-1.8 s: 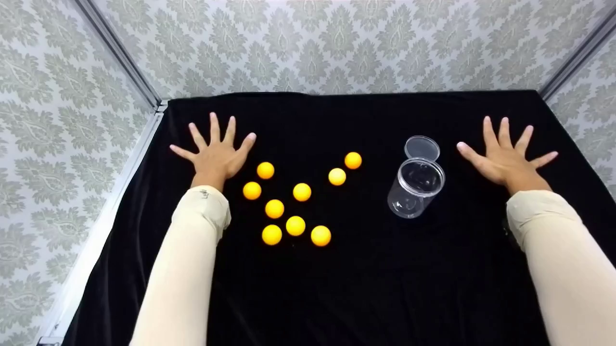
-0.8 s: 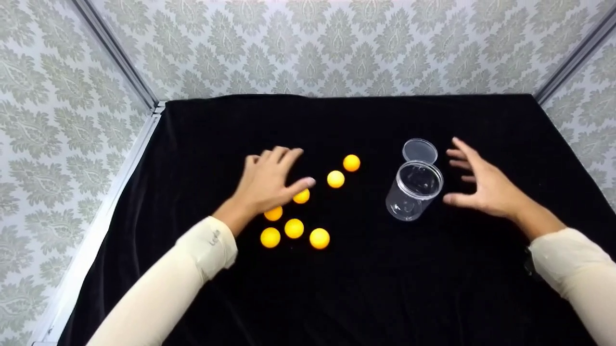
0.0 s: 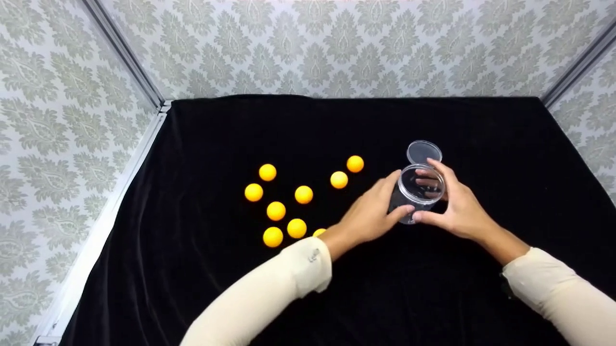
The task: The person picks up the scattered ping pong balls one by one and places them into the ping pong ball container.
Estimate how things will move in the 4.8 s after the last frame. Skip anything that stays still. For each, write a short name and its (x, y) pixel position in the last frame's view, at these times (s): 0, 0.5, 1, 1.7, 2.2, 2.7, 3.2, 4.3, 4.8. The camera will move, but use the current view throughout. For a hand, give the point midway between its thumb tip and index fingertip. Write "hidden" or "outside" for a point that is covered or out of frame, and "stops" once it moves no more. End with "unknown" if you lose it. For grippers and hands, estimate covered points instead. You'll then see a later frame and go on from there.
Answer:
clear plastic container: (417, 193) (413, 197) (396, 219) (389, 229) stops
orange ping pong ball: (272, 236) (272, 236) (272, 236) (272, 236) (272, 236) (272, 236) (273, 236) (296, 229) (335, 225)
orange ping pong ball: (276, 210) (276, 210) (276, 210) (276, 210) (258, 206) (254, 210) hidden (249, 209) (249, 209)
left hand: (400, 186) (396, 191) (379, 214) (361, 222) (303, 220) (273, 225) (272, 238) (293, 229) (332, 226)
right hand: (415, 187) (409, 190) (391, 214) (385, 223) stops

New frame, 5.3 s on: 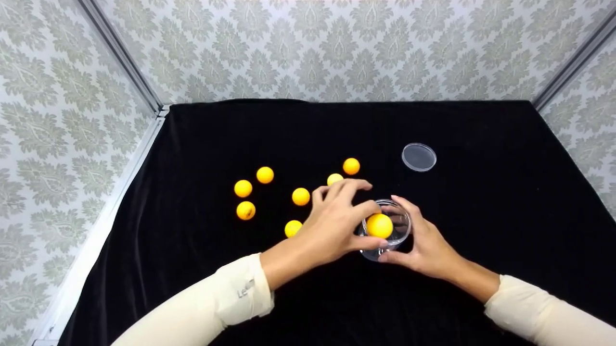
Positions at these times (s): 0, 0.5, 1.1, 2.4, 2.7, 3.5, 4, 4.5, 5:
orange ping pong ball: (379, 227) (386, 220) (371, 246) stops
left hand: (376, 226) (383, 222) (381, 221) (327, 214) (317, 220) (313, 237) stops

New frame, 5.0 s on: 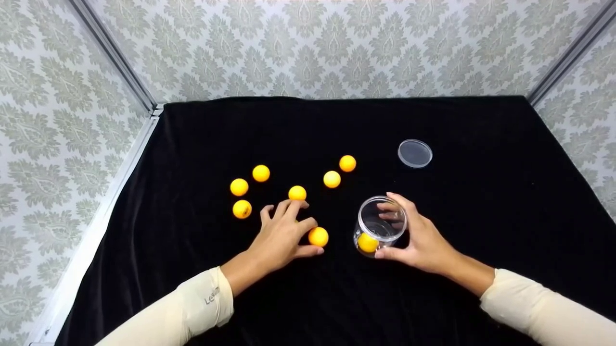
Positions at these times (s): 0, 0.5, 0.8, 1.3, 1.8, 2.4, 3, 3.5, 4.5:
orange ping pong ball: (319, 236) (324, 232) (329, 231) (341, 225) (357, 217) (388, 216) (384, 224) (385, 233) (384, 233)
left hand: (314, 238) (320, 233) (324, 233) (336, 227) (353, 219) (382, 218) (385, 220) (383, 219) (336, 208)

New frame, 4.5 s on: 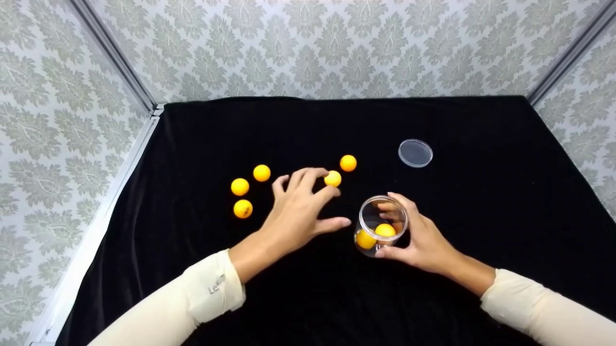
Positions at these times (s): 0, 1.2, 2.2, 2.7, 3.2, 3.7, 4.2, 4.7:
orange ping pong ball: (292, 227) (292, 227) (292, 227) (294, 225) (314, 214) (347, 200) (375, 201) (386, 212)
left hand: (337, 207) (286, 224) (288, 227) (291, 226) (310, 214) (341, 200) (371, 202) (382, 213)

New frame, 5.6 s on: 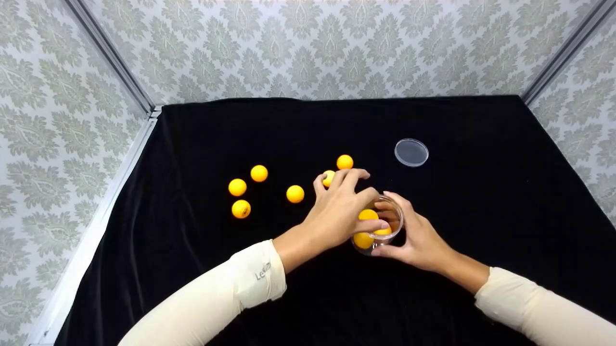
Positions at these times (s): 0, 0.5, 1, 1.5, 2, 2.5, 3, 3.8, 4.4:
left hand: (375, 212) (374, 210) (357, 186) (321, 173) (298, 174) (294, 180) (295, 189) stops

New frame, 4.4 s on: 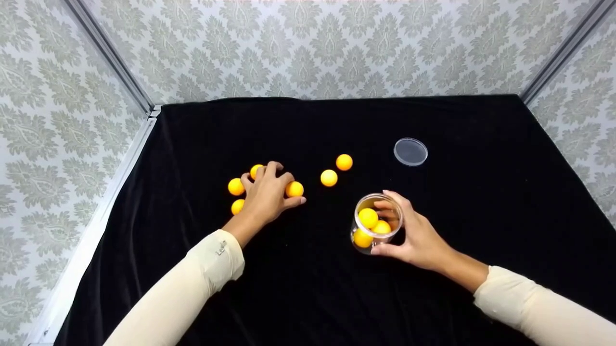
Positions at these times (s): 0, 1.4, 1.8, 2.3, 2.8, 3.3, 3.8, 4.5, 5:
orange ping pong ball: (295, 189) (342, 193) (363, 199) (386, 214) (385, 215) (381, 231) stops
left hand: (295, 190) (341, 195) (361, 201) (383, 215) (383, 214) (382, 214) (369, 190) (338, 156) (329, 159)

